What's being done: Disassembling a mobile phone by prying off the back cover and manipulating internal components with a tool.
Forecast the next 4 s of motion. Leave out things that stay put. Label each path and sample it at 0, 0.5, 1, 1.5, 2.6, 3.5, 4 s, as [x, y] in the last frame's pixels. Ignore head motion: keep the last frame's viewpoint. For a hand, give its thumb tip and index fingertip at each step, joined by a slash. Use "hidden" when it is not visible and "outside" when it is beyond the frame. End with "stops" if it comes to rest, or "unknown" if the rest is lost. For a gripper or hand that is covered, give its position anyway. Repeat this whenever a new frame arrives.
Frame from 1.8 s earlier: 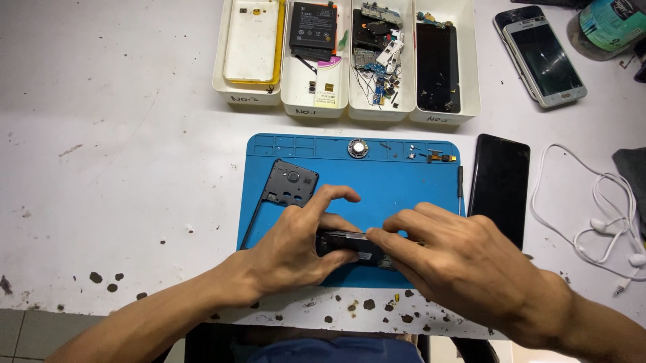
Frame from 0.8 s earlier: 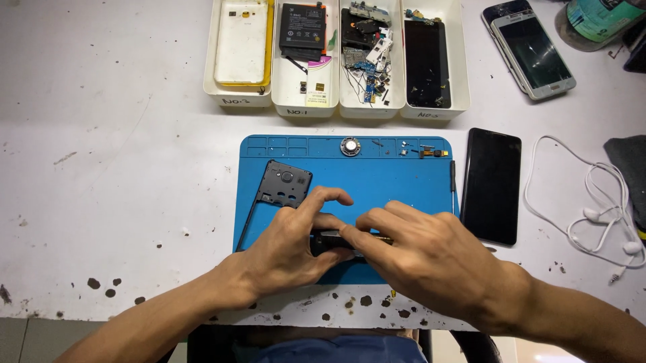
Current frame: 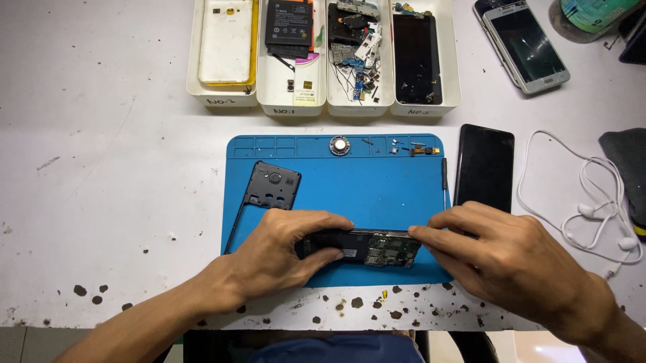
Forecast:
gold metal pry tool: [459, 240] [456, 239] [447, 228] [459, 238] [506, 225] [490, 231] [482, 233]
left hand: [342, 254]/[352, 228] [341, 254]/[351, 229] [341, 255]/[352, 227] [342, 254]/[351, 227] [339, 254]/[349, 215] [329, 250]/[369, 225] [330, 250]/[369, 225]
right hand: [434, 251]/[416, 231] [429, 248]/[413, 235] [409, 236]/[393, 214] [428, 248]/[415, 232] [452, 224]/[437, 205] [448, 244]/[433, 224] [436, 239]/[417, 222]

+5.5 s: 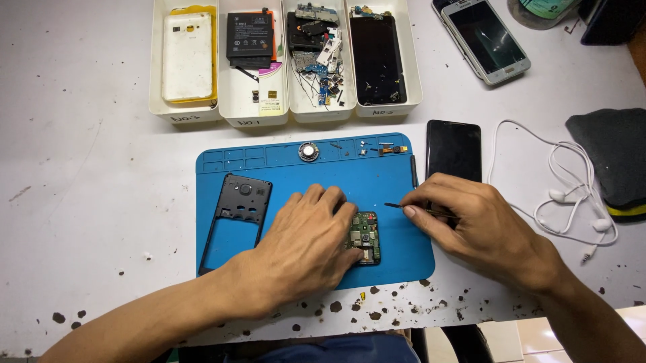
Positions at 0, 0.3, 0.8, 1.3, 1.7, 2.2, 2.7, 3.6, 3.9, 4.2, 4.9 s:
gold metal pry tool: [444, 213] [448, 217] [447, 226] [451, 222] [448, 222] [431, 231] [448, 218] [460, 224] stops
left hand: [360, 252]/[347, 218] [360, 259]/[354, 214] [365, 239]/[368, 225] [364, 239]/[368, 228] [363, 238]/[367, 227] [373, 236]/[370, 227] [377, 241]/[371, 237] [377, 242]/[373, 235] [376, 241]/[373, 235] stops
right hand: [408, 215]/[399, 202] [414, 218]/[399, 208] [406, 230]/[403, 224] [397, 226]/[399, 222] [398, 227]/[398, 219] [386, 239]/[382, 219] [415, 240]/[394, 187] [405, 235]/[406, 226] [407, 236]/[403, 227] [407, 234]/[406, 227] [411, 230]/[407, 222]

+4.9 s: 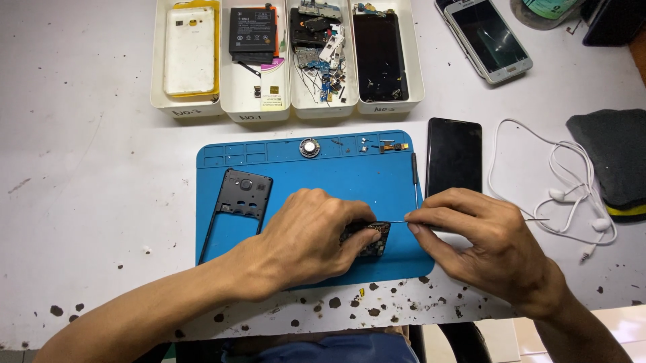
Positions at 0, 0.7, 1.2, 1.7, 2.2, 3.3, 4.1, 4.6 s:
gold metal pry tool: [459, 220] [462, 225] [459, 225] [456, 225] [459, 224] [466, 222] [468, 222] [473, 224]

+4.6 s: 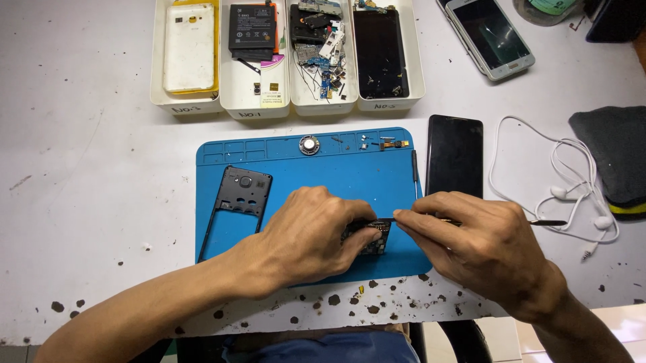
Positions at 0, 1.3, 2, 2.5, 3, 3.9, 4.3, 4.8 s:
opened phone with exposed circuit board: [370, 238] [371, 238] [372, 241] [374, 242] [372, 242] [370, 240] [358, 241] [326, 242]
gold metal pry tool: [472, 221] [473, 224] [470, 224] [467, 221] [463, 221] [454, 221] [431, 218] [419, 219]
left hand: [374, 232]/[368, 231] [376, 233]/[371, 225] [377, 234]/[371, 228] [377, 236]/[373, 230] [379, 236]/[371, 230] [377, 233]/[372, 224] [360, 246]/[359, 210] [286, 241]/[296, 224]
right hand: [405, 218]/[401, 216] [410, 226]/[410, 214] [410, 228]/[412, 218] [409, 223]/[409, 221] [415, 230]/[405, 220] [418, 224]/[421, 211] [380, 218]/[376, 221] [381, 230]/[375, 218]

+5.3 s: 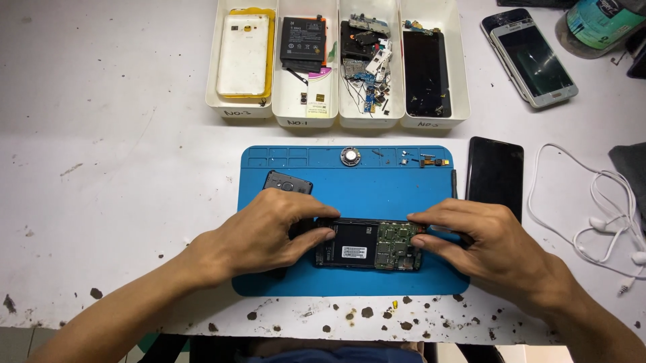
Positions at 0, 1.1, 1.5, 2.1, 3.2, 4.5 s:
gold metal pry tool: [459, 236] [441, 240] [448, 261] [454, 262] [501, 268] [500, 168]
left hand: [332, 236]/[341, 216] [318, 215]/[317, 197] [315, 277]/[345, 238] [329, 257]/[340, 242] [318, 184]/[350, 176] [364, 252]/[409, 224]
right hand: [417, 246]/[409, 218] [412, 279]/[407, 215] [410, 271]/[411, 217] [415, 276]/[414, 230] [486, 277]/[477, 253] [473, 197]/[463, 191]

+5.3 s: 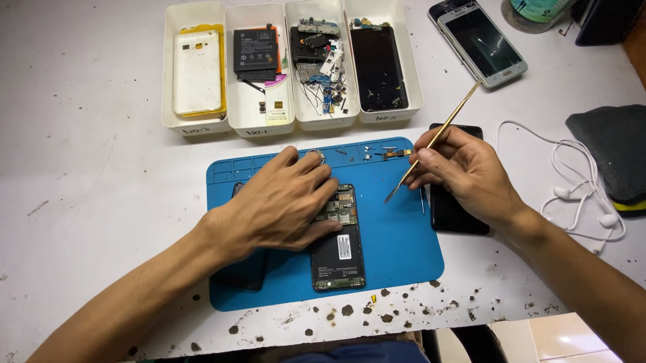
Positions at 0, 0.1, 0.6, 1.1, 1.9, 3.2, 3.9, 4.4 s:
gold metal pry tool: [432, 142] [423, 141] [380, 132] [379, 131] [380, 130] [377, 134] [403, 124] [424, 162]
left hand: [346, 228]/[320, 195] [343, 230]/[325, 192] [336, 230]/[328, 191] [336, 230]/[329, 190] [336, 231]/[329, 191] [337, 232]/[329, 191] [336, 233]/[330, 191] [335, 237]/[329, 194]
right hand: [421, 155]/[413, 149] [411, 156]/[405, 147] [371, 151]/[369, 118] [369, 150]/[369, 123] [369, 146]/[373, 127] [367, 151]/[369, 132] [387, 139]/[395, 124] [449, 201]/[419, 169]

